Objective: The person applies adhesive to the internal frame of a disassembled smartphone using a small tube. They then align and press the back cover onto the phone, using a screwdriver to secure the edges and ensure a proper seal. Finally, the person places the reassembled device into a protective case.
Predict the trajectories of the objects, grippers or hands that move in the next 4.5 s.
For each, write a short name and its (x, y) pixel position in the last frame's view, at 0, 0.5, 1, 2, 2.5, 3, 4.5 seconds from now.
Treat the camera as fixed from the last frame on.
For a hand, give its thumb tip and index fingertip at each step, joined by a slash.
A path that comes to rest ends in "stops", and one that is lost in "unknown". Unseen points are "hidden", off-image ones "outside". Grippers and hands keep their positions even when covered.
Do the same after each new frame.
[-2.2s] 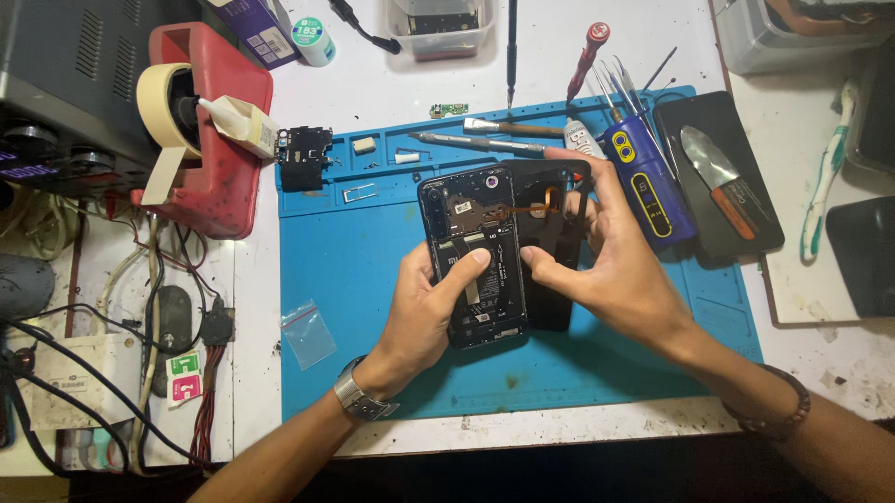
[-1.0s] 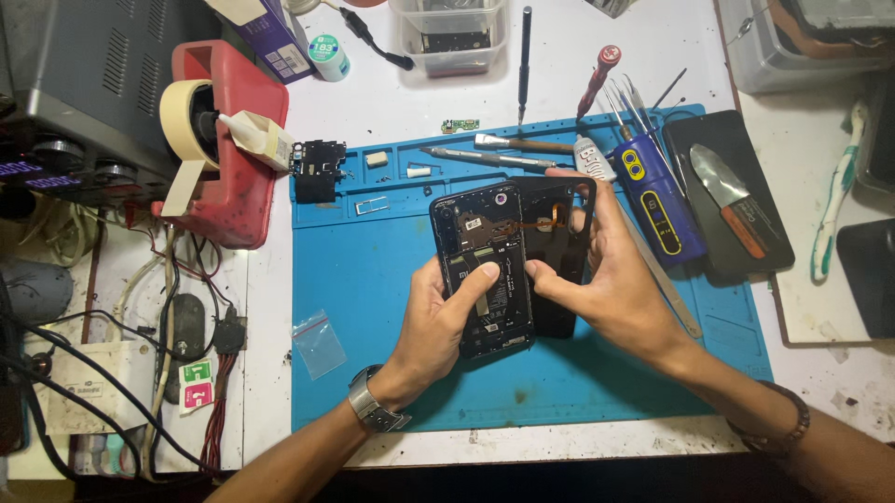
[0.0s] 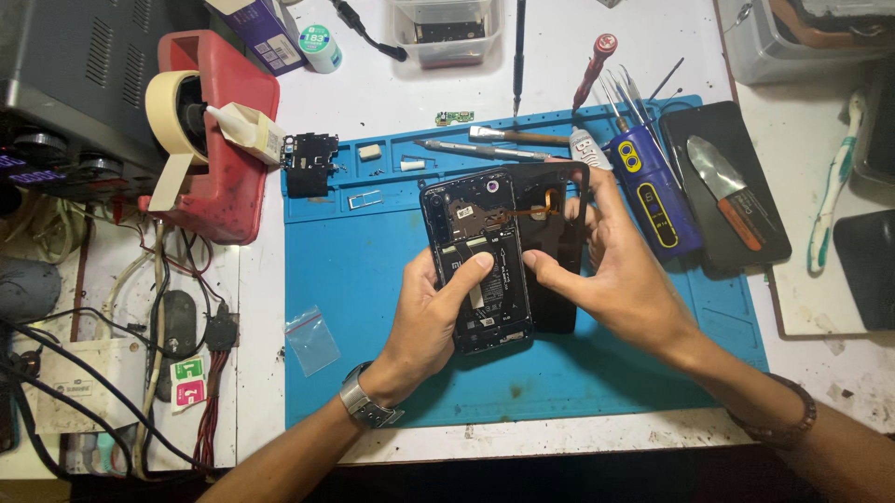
black smartphone with loose back cover: (485, 260) (485, 259) (486, 261) (490, 260) (495, 262) (420, 211) (461, 242)
left hand: (488, 260)/(497, 252) (489, 263)/(500, 250) (491, 264)/(504, 250) (495, 267)/(505, 251) (500, 271)/(513, 258) (420, 213)/(414, 210) (454, 238)/(465, 220)
right hand: (527, 260)/(543, 179) (522, 262)/(541, 189) (522, 261)/(552, 201) (528, 261)/(547, 187) (533, 260)/(565, 190) (585, 209)/(598, 159) (548, 279)/(507, 218)

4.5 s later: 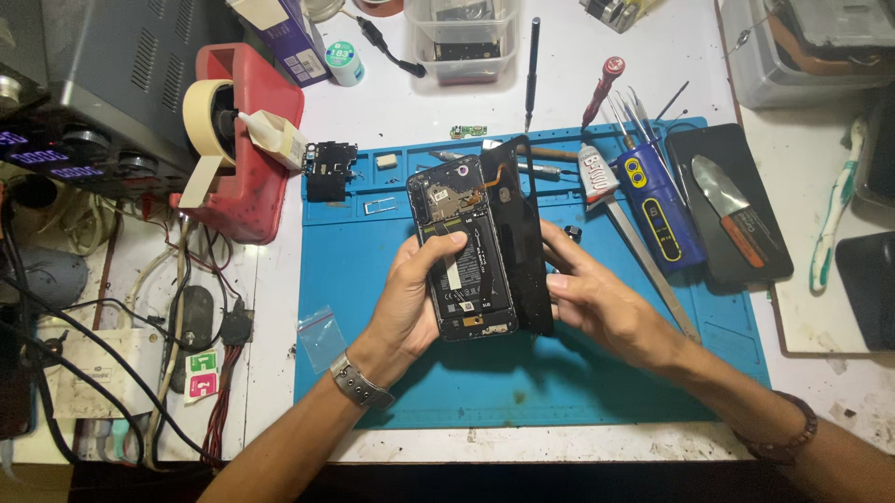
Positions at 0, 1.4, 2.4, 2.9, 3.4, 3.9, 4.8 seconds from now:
black smartphone with loose back cover: (471, 249) (468, 253) (484, 259) (466, 253) (490, 225) (501, 249) (543, 295)
left hand: (464, 244)/(476, 228) (411, 217)/(484, 203) (437, 234)/(444, 175) (420, 232)/(412, 177) (477, 255)/(475, 239) (504, 270)/(501, 262) (539, 322)/(542, 309)
right hand: (553, 285)/(515, 227) (505, 322)/(507, 233) (492, 338)/(491, 256) (492, 350)/(488, 258) (556, 267)/(537, 257) (578, 248)/(595, 169) (583, 263)/(593, 260)

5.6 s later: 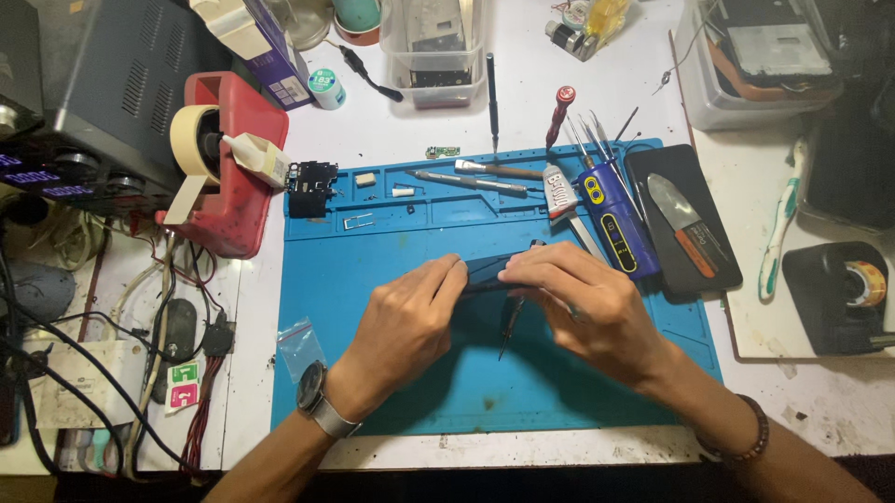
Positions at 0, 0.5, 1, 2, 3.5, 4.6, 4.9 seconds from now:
black smartphone with loose back cover: (484, 272) (488, 262) (485, 270) (523, 264) (508, 270) (443, 352) (437, 364)
small knife with orange and black handle: (681, 225) (681, 225) (681, 225) (681, 225) (681, 225) (700, 221) (772, 168)
left hand: (438, 293)/(461, 277) (438, 282)/(455, 276) (436, 289)/(460, 273) (482, 313)/(494, 291) (455, 286)/(468, 263) (417, 367)/(415, 335) (415, 381)/(407, 339)
right hand: (523, 292)/(505, 283) (549, 277)/(540, 245) (513, 304)/(504, 271) (535, 318)/(508, 305) (573, 278)/(552, 285) (696, 258)/(709, 232) (743, 200)/(760, 196)

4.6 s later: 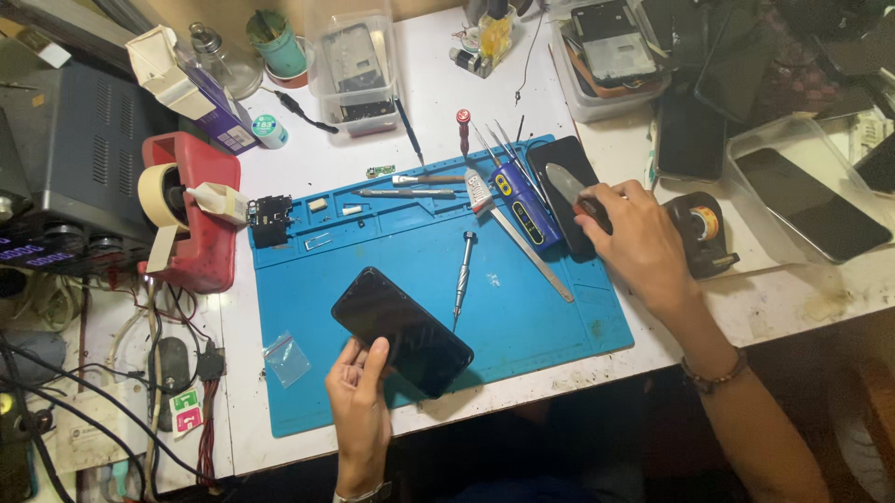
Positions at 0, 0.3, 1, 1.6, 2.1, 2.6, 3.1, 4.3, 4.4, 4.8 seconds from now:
black smartphone with loose back cover: (403, 333) (401, 344) (402, 348) (397, 348) (399, 348) (401, 347) (443, 335) (882, 153) (894, 158) (818, 192)
small knife with orange and black handle: (579, 197) (617, 152) (620, 160) stops
black smartphone in dark case: (568, 193) (568, 193) (561, 175) (584, 229) (601, 157) (577, 207) stops
left hand: (383, 347)/(378, 324) (384, 360)/(374, 330) (382, 364)/(376, 336) (379, 366)/(371, 336) (380, 366)/(373, 335) (382, 363)/(377, 335) (432, 358)/(432, 339) (345, 389)/(358, 375) stops
right hand: (581, 225)/(589, 203) (605, 176)/(619, 171) (559, 200)/(587, 177) (573, 242)/(570, 261) (605, 180)/(632, 152) (585, 212)/(605, 180) (465, 353)/(456, 292) (841, 179)/(879, 124) (845, 193)/outside (794, 216)/(859, 170)

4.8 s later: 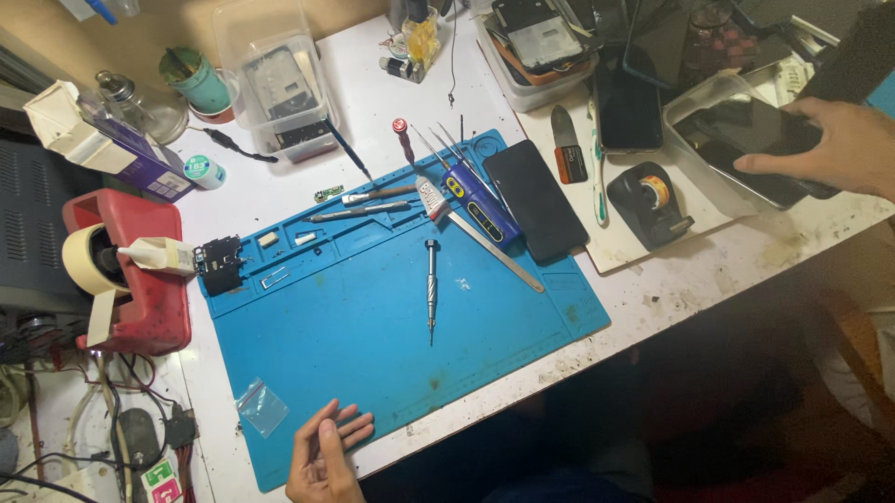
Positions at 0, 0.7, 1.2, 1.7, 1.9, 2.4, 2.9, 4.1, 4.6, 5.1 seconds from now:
black smartphone with loose back cover: (755, 144) (738, 147) stops
empty clear plastic tub: (274, 77) (274, 77) (274, 77) (274, 77) (274, 77) (272, 57) (374, 58) (374, 67) stops
gray and silver phone midframe: (277, 84) (277, 84) (277, 84) (277, 84) (277, 84) (277, 84) (277, 84) (271, 81) (257, 93) (244, 103)
left hand: (326, 426)/(337, 409) (326, 429)/(336, 409) (329, 427)/(338, 408) (338, 407)/(340, 404) (286, 289)/(303, 304) (265, 108)/(264, 103) (372, 93)/(371, 79) (282, 66)/(265, 54) (260, 109)/(264, 93) (256, 75)/(266, 95)
right hand: (737, 171)/(788, 117) (731, 153)/(729, 126) (730, 156)/(729, 127) (718, 155)/(720, 157) (620, 243)/(646, 260) (611, 255)/(620, 274) (615, 247)/(625, 272) (614, 241)/(624, 268) (597, 235)/(601, 263) (322, 72)/(324, 78)

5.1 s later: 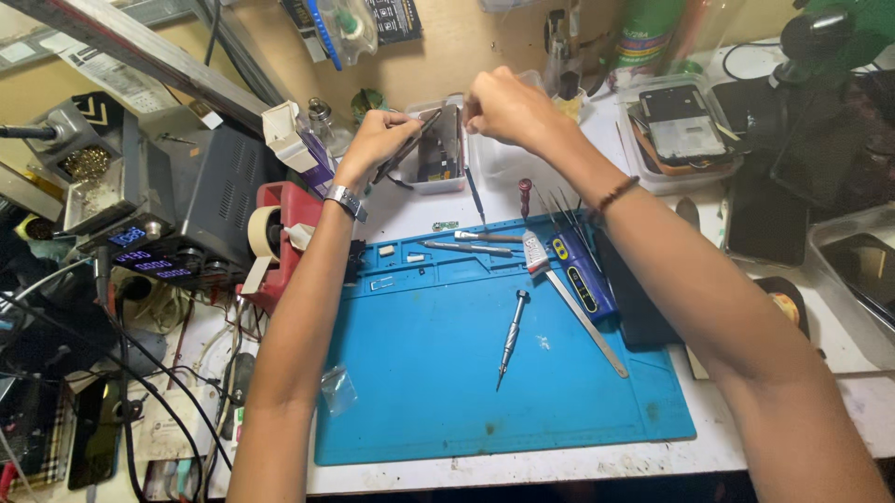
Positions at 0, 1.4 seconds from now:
gray and silver phone midframe: (406, 145) (407, 340)
left hand: (421, 127)/(423, 143) (350, 298)/(412, 286)
right hand: (473, 135)/(473, 139) (485, 314)/(482, 292)

